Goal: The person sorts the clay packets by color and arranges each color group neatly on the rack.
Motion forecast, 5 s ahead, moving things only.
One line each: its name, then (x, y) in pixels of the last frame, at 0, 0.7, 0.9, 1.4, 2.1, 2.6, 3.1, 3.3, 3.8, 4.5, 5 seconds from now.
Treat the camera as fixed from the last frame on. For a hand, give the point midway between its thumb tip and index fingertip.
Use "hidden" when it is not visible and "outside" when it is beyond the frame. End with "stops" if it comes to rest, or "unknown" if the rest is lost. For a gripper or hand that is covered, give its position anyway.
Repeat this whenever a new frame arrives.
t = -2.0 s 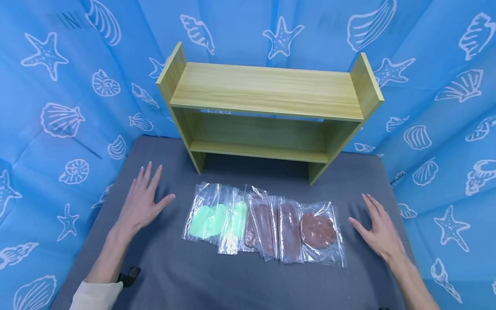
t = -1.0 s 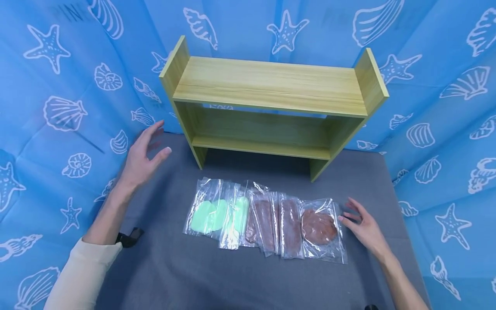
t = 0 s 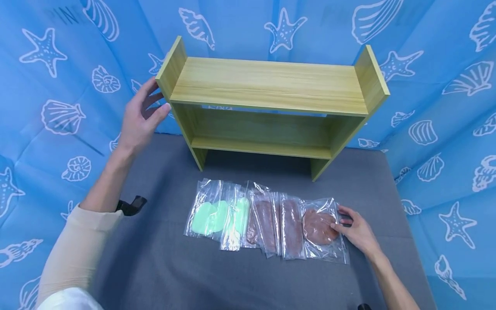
round brown clay packets: (320, 227) (320, 226) (320, 226) (320, 227) (322, 226) (326, 220) (321, 212) (315, 210) (306, 201) (289, 188) (280, 174)
left hand: (170, 88) (169, 77) (172, 76) (173, 75) (170, 62) (172, 57) stops
right hand: (340, 216) (339, 218) (339, 218) (337, 219) (333, 218) (336, 215) (333, 209) (328, 205) (320, 197) (307, 186) (300, 173)

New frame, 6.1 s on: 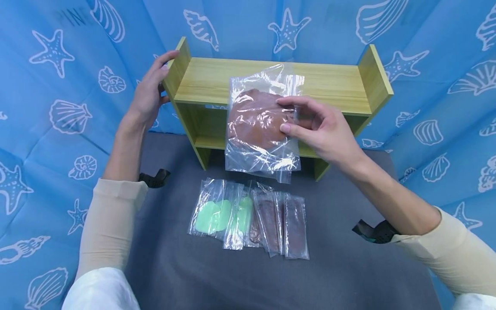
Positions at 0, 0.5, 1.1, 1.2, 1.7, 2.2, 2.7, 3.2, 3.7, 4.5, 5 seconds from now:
round brown clay packets: (263, 119) (251, 94) (236, 75) (233, 72) (217, 68) (211, 72) stops
right hand: (285, 117) (274, 89) (257, 67) (253, 66) (232, 58) (227, 62) (225, 68) (228, 61) (250, 62) (279, 79) (300, 103)

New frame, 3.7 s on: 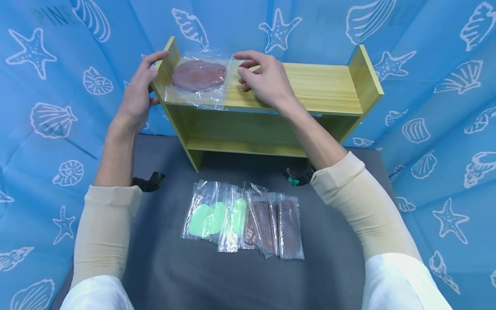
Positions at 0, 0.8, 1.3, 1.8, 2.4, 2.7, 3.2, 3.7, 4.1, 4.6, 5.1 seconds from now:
right hand: (241, 62) (270, 79) (293, 103) (311, 132) (322, 166) (322, 178) (321, 191) (314, 200) (311, 207) (308, 214) (303, 218)

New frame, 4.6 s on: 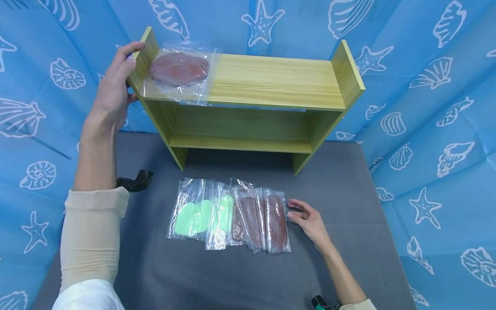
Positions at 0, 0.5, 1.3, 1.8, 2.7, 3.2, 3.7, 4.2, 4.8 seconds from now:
oblong brown clay packets: (277, 221) (277, 221) (277, 221) (279, 219) (282, 216) (280, 214) (283, 210) (284, 202) (282, 191)
right hand: (294, 208) (290, 212) (284, 212) (284, 211) (289, 205) (288, 206) (290, 200) (297, 187) (297, 180)

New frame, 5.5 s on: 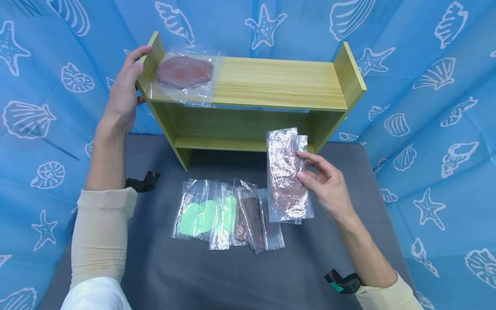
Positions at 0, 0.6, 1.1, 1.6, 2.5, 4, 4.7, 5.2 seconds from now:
oblong brown clay packets: (288, 176) (286, 164) (281, 140) (273, 105) (252, 74) (235, 76) stops
right hand: (302, 165) (303, 153) (298, 125) (289, 86) (268, 57) (250, 66) (263, 69) (273, 80)

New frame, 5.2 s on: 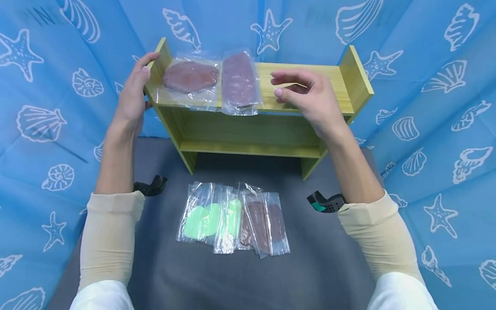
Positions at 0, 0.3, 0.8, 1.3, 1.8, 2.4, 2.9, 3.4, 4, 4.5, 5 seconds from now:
right hand: (278, 84) (279, 98) (284, 127) (288, 149) (293, 164) (293, 184) (293, 194) (293, 202) (290, 211) (286, 215) (284, 216)

